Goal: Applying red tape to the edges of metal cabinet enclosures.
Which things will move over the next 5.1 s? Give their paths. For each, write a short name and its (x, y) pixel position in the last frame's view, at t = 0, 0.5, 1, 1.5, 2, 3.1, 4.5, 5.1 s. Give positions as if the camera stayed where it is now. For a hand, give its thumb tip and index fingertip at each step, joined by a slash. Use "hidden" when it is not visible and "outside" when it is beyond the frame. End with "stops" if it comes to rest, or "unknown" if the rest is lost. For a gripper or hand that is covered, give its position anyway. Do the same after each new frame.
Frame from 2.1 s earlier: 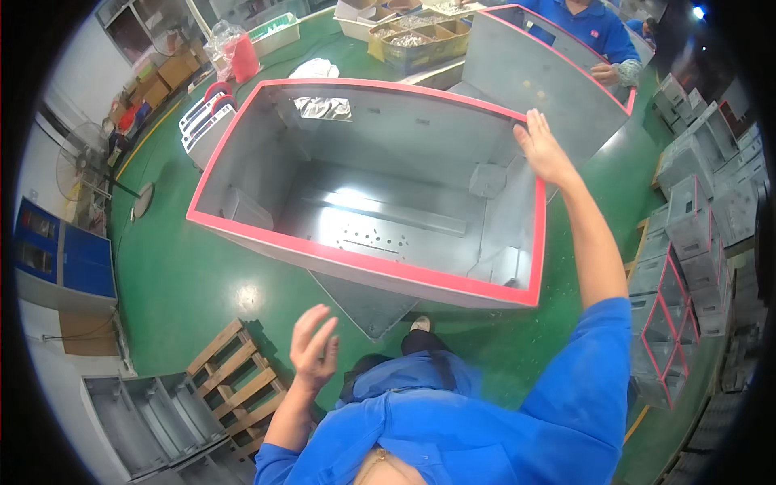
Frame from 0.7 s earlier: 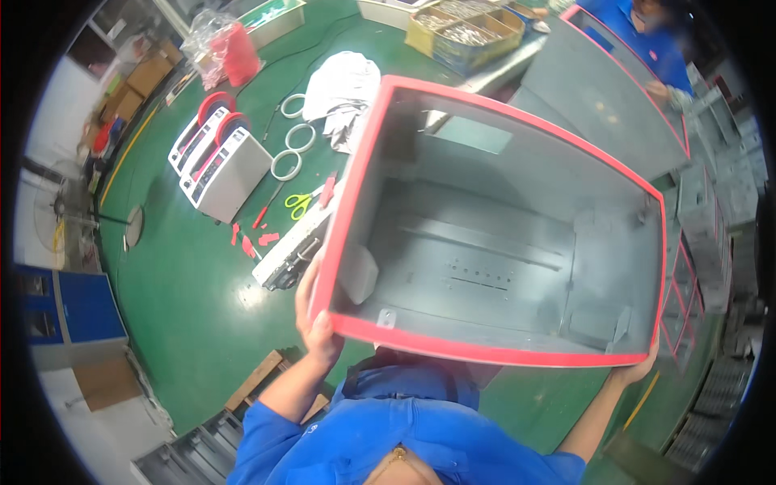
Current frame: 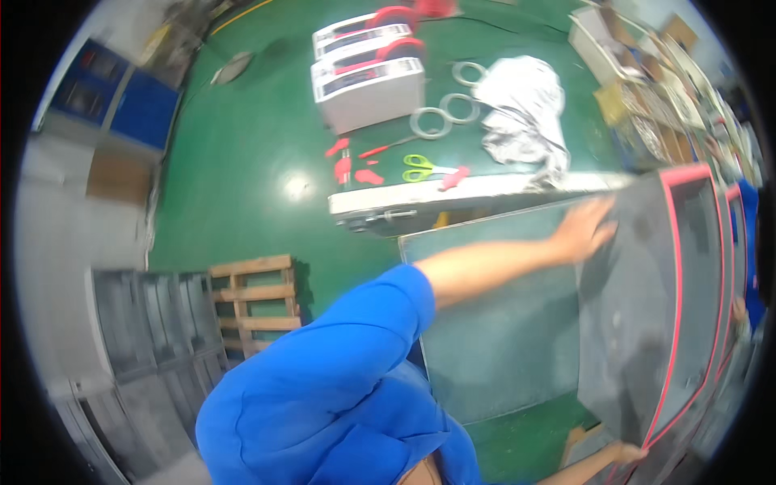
gray metal cabinet with fully red-taped rim: (649, 303) hidden hidden hidden hidden (675, 295) stops
gray metal cabinet enclosure: hidden hidden (138, 304) (138, 304) (146, 307) (179, 268) (459, 384) (522, 328)
left hand: (610, 232)/(607, 200) (292, 301)/(291, 291) (225, 384)/(226, 384) (144, 374)/(143, 376) (109, 364)/(110, 371) (99, 301)/(102, 296) (561, 178)/(555, 207) (588, 163)/(582, 165)
right hand: (643, 448)/(642, 442) (404, 293)/(408, 277) (247, 236)/(247, 234) (113, 249)/(114, 251) (93, 254)/(100, 254) (134, 234)/(142, 235) outside (630, 436)/(627, 422)

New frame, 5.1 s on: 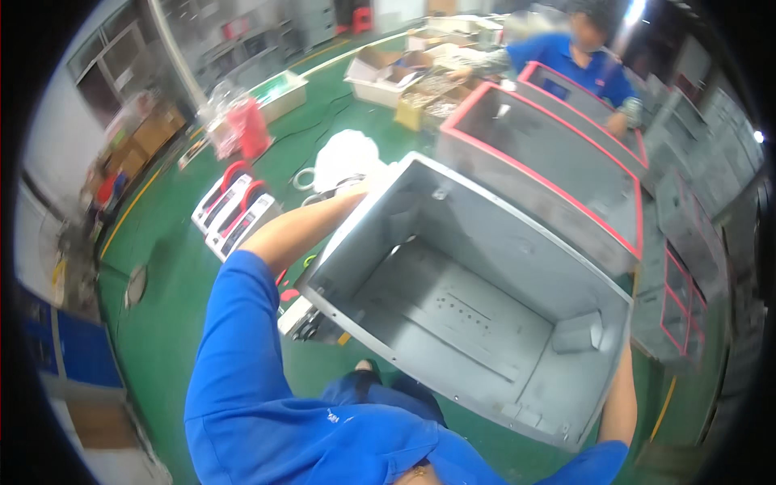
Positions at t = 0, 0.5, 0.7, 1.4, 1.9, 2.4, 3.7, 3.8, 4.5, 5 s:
long strip of red tape: hidden hidden (213, 240) (183, 282) (296, 350) (414, 382) (462, 419) (318, 443) (194, 370) (157, 327)
white cloth rag: (347, 161) (347, 161) (347, 161) (347, 161) (347, 161) (347, 161) (347, 161) (347, 161) (339, 167) (367, 156)
left hand: (399, 168)/(402, 172) (246, 200)/(245, 193) (202, 235)/(200, 233) (226, 285)/(226, 287) (261, 337)/(268, 334) (287, 279)/(290, 270) (197, 212)/(205, 205) (158, 223)/(164, 215) (101, 355)/(103, 362) (99, 331)/(101, 337)
right hand: (628, 265)/(616, 263) (538, 346)/(541, 346) (450, 407)/(453, 410) (297, 340)/(300, 331) (364, 374)/(366, 370) (579, 454)/(582, 450) (565, 451)/(565, 452) (498, 457)/(501, 456) (330, 185)/(361, 177) (372, 124)/(396, 116)

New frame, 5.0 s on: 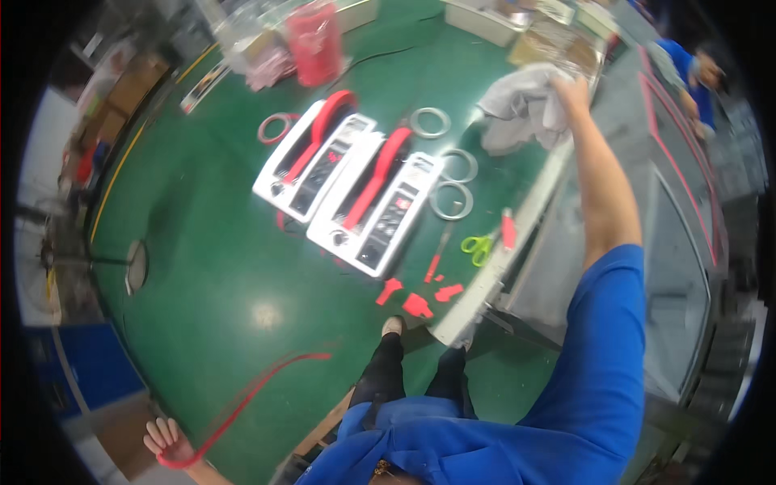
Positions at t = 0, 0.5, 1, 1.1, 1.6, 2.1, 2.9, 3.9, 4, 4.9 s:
long strip of red tape: (242, 403) (351, 438) (445, 449) (432, 449) (312, 481) (288, 484) outside (492, 431) (515, 426) (659, 368)
white cloth rag: (524, 109) (695, 318) (670, 348) (671, 344) (725, 213) (620, 159) (719, 187) (516, 185) stops
left hand: (165, 461)/(167, 460) (199, 481)/(192, 461) outside outside/(335, 478) (253, 466)/(254, 464) (280, 469)/(277, 467) outside (430, 422)/(424, 419) (437, 414)/(431, 410) (612, 258)/(606, 254)
right hand: (538, 74)/(556, 70) (693, 381)/(713, 369) (685, 380)/(689, 376) (691, 375)/(694, 371) (754, 259)/(750, 256) (648, 171)/(660, 152) (750, 194)/(746, 181) (478, 428)/(478, 388) (498, 422)/(500, 388) (671, 405)/(670, 400)

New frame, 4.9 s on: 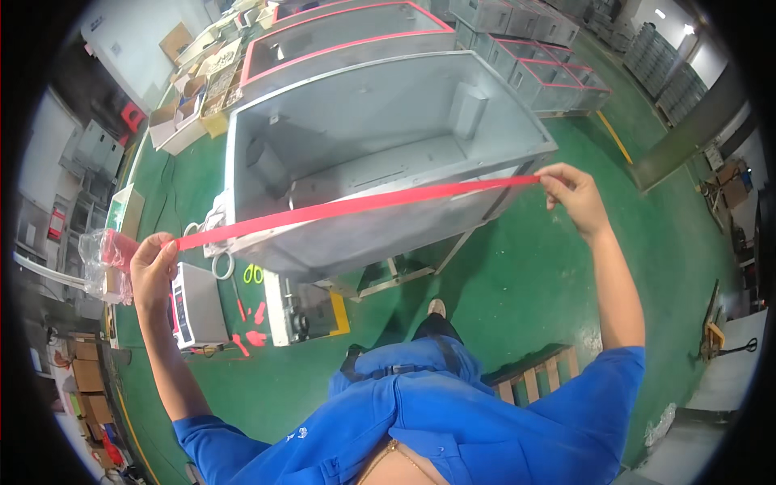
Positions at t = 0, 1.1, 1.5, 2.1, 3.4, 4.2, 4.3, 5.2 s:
long strip of red tape: (358, 204) (438, 175) (440, 177) (439, 179) (438, 180) (436, 182) (434, 183) (413, 188)
left hand: (170, 242)/(171, 243) (201, 254)/(203, 257) (204, 253)/(204, 256) (201, 254)/(199, 256) (203, 256)/(201, 257) (207, 256)/(206, 256) (208, 256)/(207, 256) (221, 250)/(219, 252)
right hand: (542, 180)/(536, 178) (551, 141)/(551, 146) (550, 144)/(549, 147) (550, 146)/(550, 147) stops

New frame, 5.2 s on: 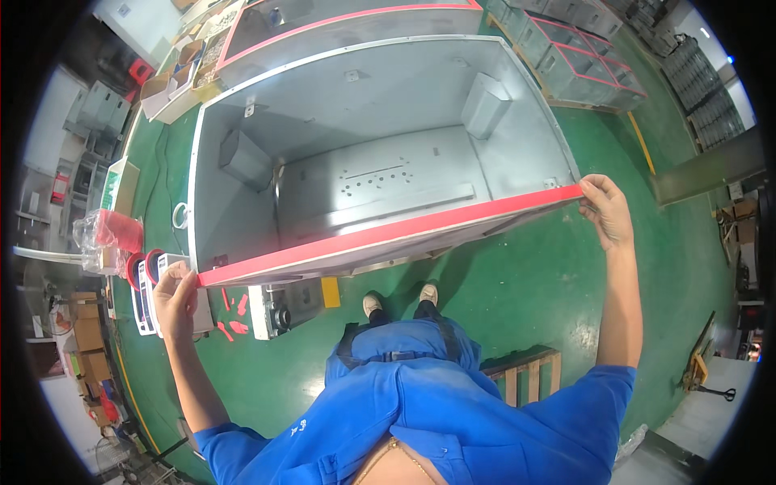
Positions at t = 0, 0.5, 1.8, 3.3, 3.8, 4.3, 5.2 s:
long strip of red tape: (390, 232) (387, 232) (357, 239) (413, 220) (416, 223) (417, 223) (395, 218)
right hand: (583, 182)/(583, 182) (585, 181)/(583, 180) (469, 236)/(464, 204) (580, 181)/(581, 182) stops

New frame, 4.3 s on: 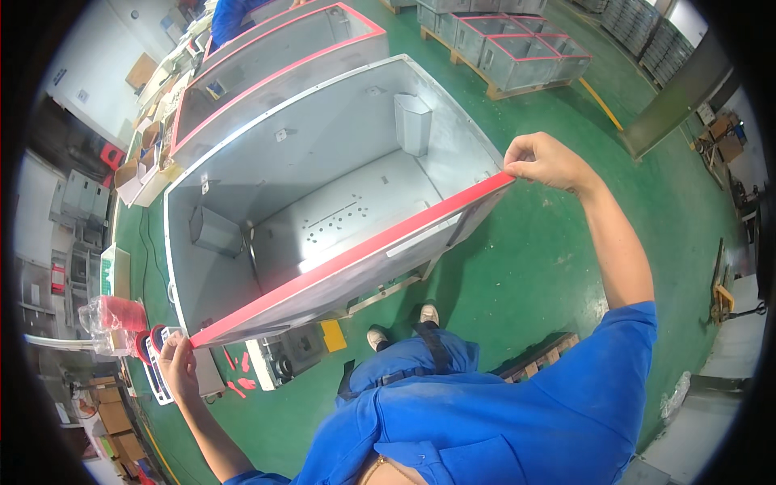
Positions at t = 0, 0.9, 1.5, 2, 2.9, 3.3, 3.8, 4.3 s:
long strip of red tape: (354, 255) (355, 253) (349, 256) (354, 254) (320, 274) (317, 275) (314, 276) (305, 281)

